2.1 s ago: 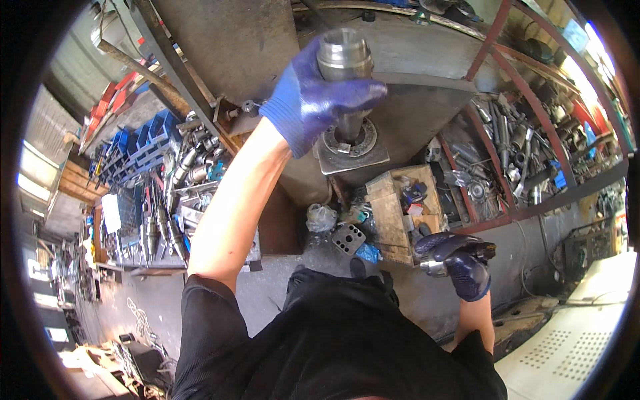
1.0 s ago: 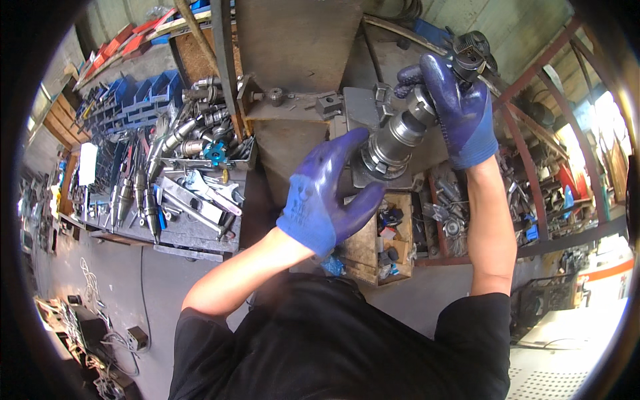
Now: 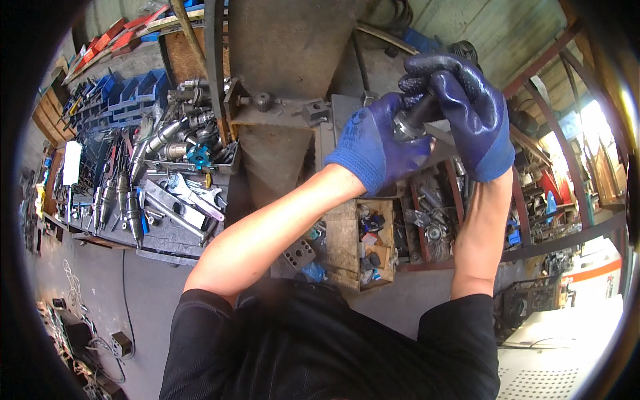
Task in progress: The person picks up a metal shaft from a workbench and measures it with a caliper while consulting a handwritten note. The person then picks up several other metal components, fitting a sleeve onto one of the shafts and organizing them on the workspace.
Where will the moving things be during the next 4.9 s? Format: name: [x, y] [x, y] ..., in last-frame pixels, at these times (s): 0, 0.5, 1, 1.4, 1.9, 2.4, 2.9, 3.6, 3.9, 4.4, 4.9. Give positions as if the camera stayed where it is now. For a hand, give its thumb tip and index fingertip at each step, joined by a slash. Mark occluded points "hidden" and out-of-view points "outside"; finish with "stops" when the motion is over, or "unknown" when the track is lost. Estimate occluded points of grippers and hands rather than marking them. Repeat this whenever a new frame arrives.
steel collet chuck tool holder: [401, 135] [401, 134] [393, 142] [374, 157] [380, 153] stops
cutter shaft with collet nut: [424, 107] [412, 112] [420, 111] [417, 120] stops
left hand: [429, 141]/[418, 107] [423, 135]/[414, 111] [401, 159]/[398, 105] [371, 186]/[369, 129] [387, 176]/[380, 122] [385, 178]/[379, 123] stops
right hand: [435, 77]/[417, 66] [414, 89]/[405, 74] [440, 123]/[429, 85] [395, 150]/[398, 95] [396, 147]/[405, 93] [392, 147]/[407, 92] [388, 144]/[406, 91] [400, 136]/[412, 88] [392, 142]/[407, 89] [389, 140]/[406, 88] [392, 141]/[412, 88]

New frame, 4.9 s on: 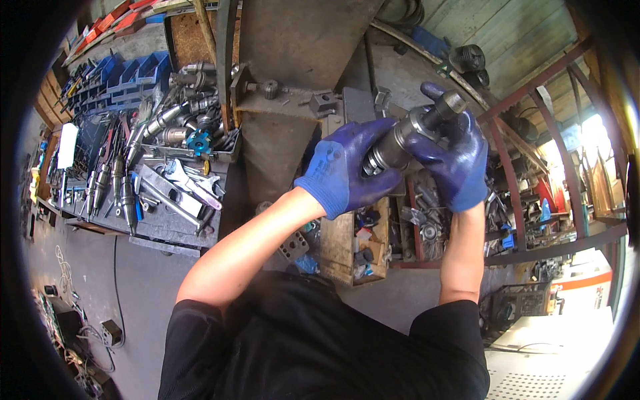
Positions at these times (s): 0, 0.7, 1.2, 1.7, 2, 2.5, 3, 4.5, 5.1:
cutter shaft with collet nut: [435, 116] [444, 117] [450, 114] [461, 123] [478, 132] [477, 137] [486, 137] [445, 131] [438, 124]
red-handled spanner wrenches: [196, 189] [196, 189] [196, 189] [196, 189] [199, 192] [199, 191] [201, 173] [222, 224] [300, 130]
left hand: [392, 173]/[392, 122] [400, 176]/[397, 125] [313, 191]/[310, 162] [192, 184]/[197, 178] [195, 180]/[201, 177] [196, 187]/[203, 177] [199, 190]/[208, 178] [211, 244]/[220, 228] [320, 177]/[327, 153]
right hand: [408, 139]/[429, 88] [427, 135]/[435, 91] [436, 122]/[445, 88] [442, 125]/[451, 93] [461, 138]/[467, 116] [457, 141]/[464, 122] [475, 149]/[481, 134] [415, 144]/[447, 113] [418, 141]/[437, 103]

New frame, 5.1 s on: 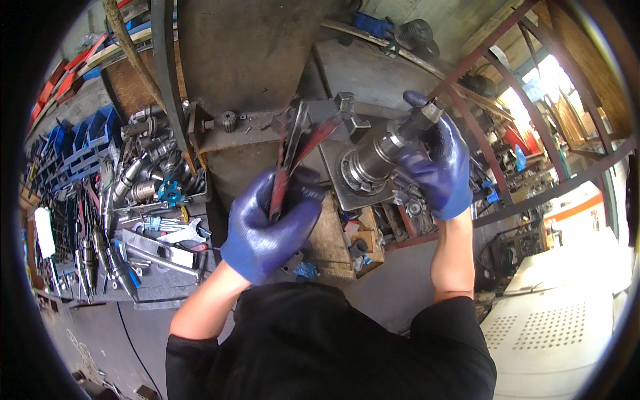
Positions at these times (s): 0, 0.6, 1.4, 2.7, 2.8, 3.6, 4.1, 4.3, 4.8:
cutter shaft with collet nut: [413, 126] [436, 127] [425, 115] [467, 145] [462, 148] [437, 144] [421, 126] [414, 127] [415, 122]
red-handled spanner wrenches: [283, 177] [392, 123] [395, 138] [507, 289] [491, 295] [382, 330] [258, 309] [235, 322] [195, 321]
left hand: [310, 209]/[309, 183] [411, 154]/[378, 110] [405, 142]/[383, 111] [309, 234]/[290, 204] [312, 233]/[297, 203] [309, 234]/[302, 200] [282, 275]/[269, 256] [257, 297]/[245, 279] [219, 318]/[213, 306]
right hand: [397, 149]/[407, 103] [405, 117]/[395, 91] [400, 120]/[394, 76] [444, 138]/[403, 78] [456, 90]/[400, 57] [437, 80]/[391, 91] [400, 128]/[400, 95] [407, 126]/[396, 93] [370, 214]/[385, 171]

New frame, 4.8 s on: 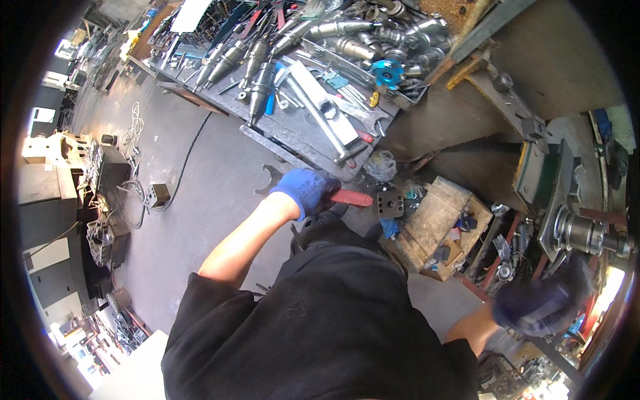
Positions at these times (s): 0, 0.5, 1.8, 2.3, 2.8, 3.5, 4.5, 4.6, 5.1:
red-handled spanner wrenches: [330, 194] [292, 215] [568, 305] [587, 253] [547, 300] [576, 273] [586, 258] [586, 258] [585, 247]
square steel tube: [324, 103] [314, 89] [481, 285] [526, 294] [545, 322] [545, 321] [572, 312] [575, 310] [582, 290]
left hand: [327, 204]/[330, 190] [291, 224]/[297, 207] [564, 306]/[571, 293] [584, 251]/[586, 245] [543, 299]/[557, 300] [573, 268]/[574, 262] [581, 274]/[584, 245] [580, 277]/[582, 246] [566, 274]/[592, 240]
right hand: [547, 261]/[571, 244] [328, 137]/[348, 115] [456, 303]/[468, 292] [492, 306]/[499, 298] [514, 338]/[529, 324] [513, 335]/[523, 325] [545, 332]/[559, 315] [550, 331]/[562, 314] [564, 315]/[577, 291]

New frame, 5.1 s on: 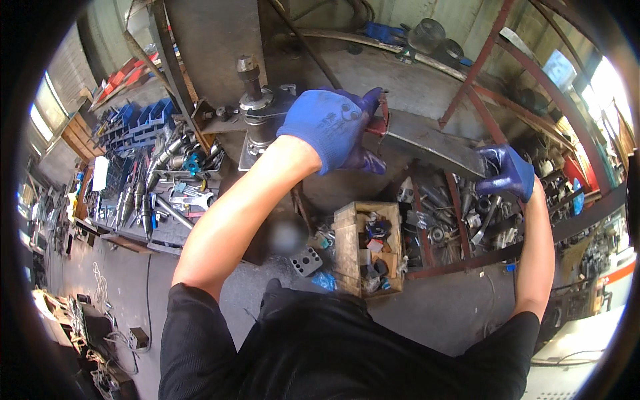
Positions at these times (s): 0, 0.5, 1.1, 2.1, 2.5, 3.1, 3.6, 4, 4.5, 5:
red-handled spanner wrenches: [355, 117] [294, 103] [297, 105] [359, 131] [329, 119] [348, 117] [364, 121] [380, 125] [360, 106] [387, 115]
square steel tube: [437, 145] [419, 135] [434, 164] [459, 265] [432, 261] [445, 247] [442, 275] [450, 294] [414, 287] [478, 302]
left hand: [375, 158]/[361, 104] [376, 148]/[367, 107] [373, 145]/[370, 122] [382, 190]/[395, 172] [362, 200]/[392, 169] [380, 200]/[401, 172] [382, 205]/[406, 181] [384, 221]/[408, 190] [374, 225]/[407, 201] [395, 194]/[419, 184]
right hand: [481, 193]/[472, 159] [461, 174]/[455, 145] [475, 211]/[479, 194] [460, 332]/[479, 322] [431, 342]/[454, 333] [450, 325]/[452, 342] [434, 346]/[428, 363] [428, 360]/[421, 376] [376, 378]/[381, 382] [441, 376]/[470, 360]

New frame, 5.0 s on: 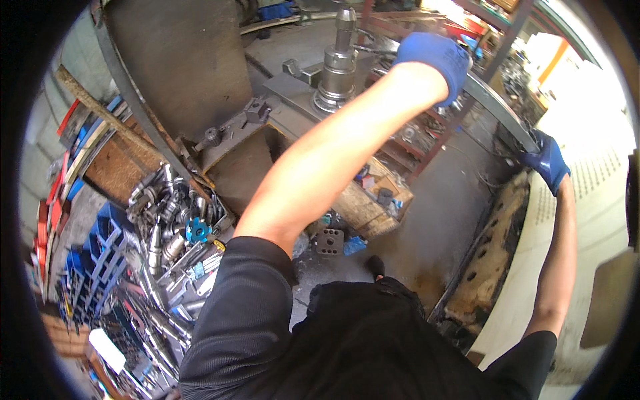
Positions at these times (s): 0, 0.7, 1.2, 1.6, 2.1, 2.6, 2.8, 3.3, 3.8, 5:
red-handled spanner wrenches: [385, 46] [290, 68] [281, 72] [288, 53] [298, 50] [310, 50] [285, 62] [319, 74] [396, 196] [218, 273]
square steel tube: [500, 112] [393, 44] [398, 55] [393, 50] [402, 53] [414, 54] [407, 57] [420, 79] [399, 81] hidden
left hand: [451, 74]/[448, 67] [373, 44]/[364, 40] [377, 55]/[365, 42] [377, 51]/[363, 40] [384, 50]/[370, 42] [388, 50]/[374, 41] [385, 58]/[372, 48] [367, 66]/[361, 54] [423, 181]/[413, 170] [294, 340]/[293, 330]
right hand: [525, 155]/[523, 140] [437, 54]/[425, 41] [441, 72]/[434, 59] [435, 67]/[435, 62] [440, 67]/[440, 62] [449, 72]/[449, 67] [452, 72]/[447, 59] [439, 112]/[437, 114] [419, 90]/[414, 91] [236, 247]/[231, 240]

